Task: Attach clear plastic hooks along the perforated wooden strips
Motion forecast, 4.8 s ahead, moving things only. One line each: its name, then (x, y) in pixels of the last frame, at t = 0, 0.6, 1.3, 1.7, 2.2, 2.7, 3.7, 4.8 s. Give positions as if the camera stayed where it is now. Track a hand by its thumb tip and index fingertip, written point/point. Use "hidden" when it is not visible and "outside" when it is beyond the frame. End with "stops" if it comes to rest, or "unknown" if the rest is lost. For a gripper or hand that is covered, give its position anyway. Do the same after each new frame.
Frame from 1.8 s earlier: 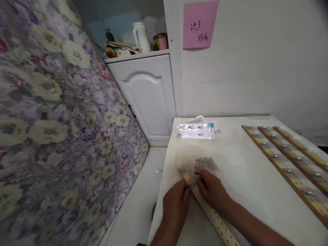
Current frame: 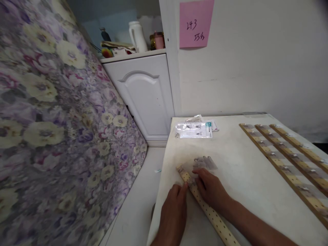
right hand: (199, 180)/(192, 173) (199, 180)/(192, 175) (199, 180)/(192, 174) (200, 180)/(193, 174) (200, 181)/(193, 173) (197, 183)/(192, 182) (200, 181)/(194, 178) (213, 159)/(214, 160)

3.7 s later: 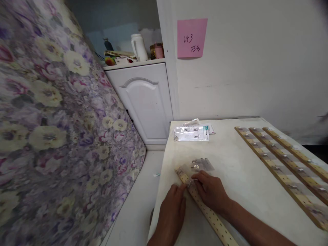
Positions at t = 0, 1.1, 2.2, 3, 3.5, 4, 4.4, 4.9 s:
clear plastic hook: hidden (205, 177) (205, 177) (204, 201) stops
left hand: (183, 199)/(188, 185) (182, 196)/(184, 184) (181, 197)/(187, 192) (189, 209)/(193, 203) (195, 211)/(201, 201) (194, 212)/(200, 200) stops
right hand: (198, 181)/(192, 179) (211, 160)/(211, 161) (207, 167)/(203, 163) (207, 196)/(205, 197) (209, 195)/(203, 190) stops

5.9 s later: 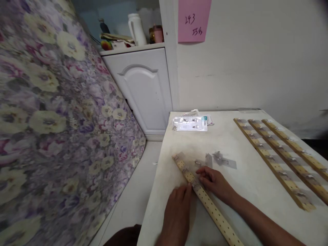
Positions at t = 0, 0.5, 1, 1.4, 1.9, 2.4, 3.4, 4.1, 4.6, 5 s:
clear plastic hook: (209, 160) (209, 160) (209, 160) (209, 160) (209, 160) (209, 160) (209, 160) (209, 161) (211, 163) (208, 190)
left hand: (184, 201)/(192, 184) (183, 201)/(193, 184) (183, 201)/(192, 184) (184, 200)/(192, 185) (184, 200)/(193, 185) (184, 199)/(191, 185) (186, 195)/(189, 186) (187, 193)/(191, 186) (189, 194)/(193, 187) (200, 206)/(199, 195)
right hand: (201, 179)/(197, 175) (201, 179)/(198, 175) (201, 178)/(198, 176) (199, 178)/(197, 175) (196, 180)/(197, 177) (197, 180)/(196, 175) (229, 159)/(227, 157) (211, 163)/(208, 157) (220, 162)/(217, 162) (213, 187)/(211, 184)

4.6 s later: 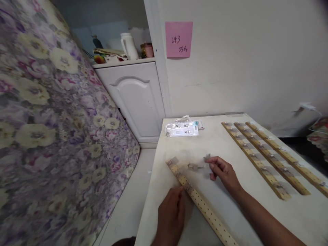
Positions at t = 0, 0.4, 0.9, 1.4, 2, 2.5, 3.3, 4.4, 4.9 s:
clear plastic hook: (202, 165) (200, 191) (201, 197) (202, 201) (203, 202) (203, 202) (203, 202) (203, 204) (205, 204)
left hand: (183, 197)/(186, 190) (193, 208)/(192, 198) (193, 215)/(197, 212) (193, 220)/(198, 205) (197, 213)/(200, 217) (197, 210)/(200, 220) (196, 205)/(198, 223) (199, 215)/(200, 216) (192, 214)/(196, 205)
right hand: (209, 164)/(208, 164) (205, 188)/(203, 186) (205, 195)/(202, 192) (206, 198)/(204, 195) (207, 198)/(205, 195) (208, 199)/(205, 196) (207, 198)/(205, 196) (205, 198)/(203, 195) (209, 184)/(209, 188)

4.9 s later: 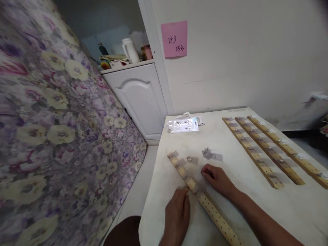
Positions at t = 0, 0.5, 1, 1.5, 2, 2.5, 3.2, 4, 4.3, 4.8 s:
clear plastic hook: (192, 160) (192, 160) (198, 160) (212, 203) (211, 205) stops
left hand: (187, 198)/(191, 191) (187, 196)/(192, 195) (186, 196)/(190, 195) (189, 209)/(192, 205) (201, 232)/(207, 212) (200, 229)/(208, 210) stops
right hand: (204, 174)/(204, 177) (197, 164)/(196, 157) (201, 166)/(202, 161) (218, 207)/(212, 194) (219, 207)/(212, 198) (222, 207)/(213, 199) stops

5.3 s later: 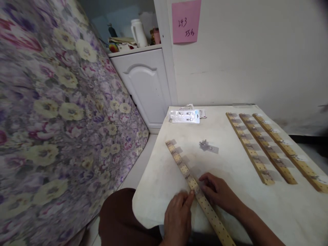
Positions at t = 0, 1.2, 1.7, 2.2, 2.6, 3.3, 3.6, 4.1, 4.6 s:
perforated wooden strip: (197, 192) (197, 192) (197, 192) (196, 191) (193, 189) (186, 164) (186, 164) (188, 169) (188, 169)
clear plastic hook: (198, 189) (198, 189) (187, 164) stops
left hand: (184, 206)/(194, 193) (183, 207)/(194, 193) (183, 209)/(192, 198) (182, 211)/(192, 200) (182, 209)/(191, 199) (181, 204)/(190, 198) (183, 205)/(190, 201) (175, 170)/(177, 171) (176, 167)/(177, 169)
right hand: (205, 188)/(201, 184) (202, 185)/(200, 183) (218, 206)/(219, 206) (220, 230)/(216, 218) (218, 228)/(216, 220) (199, 191)/(200, 187) (197, 191)/(198, 187) (211, 165)/(210, 168) (206, 147)/(206, 145)

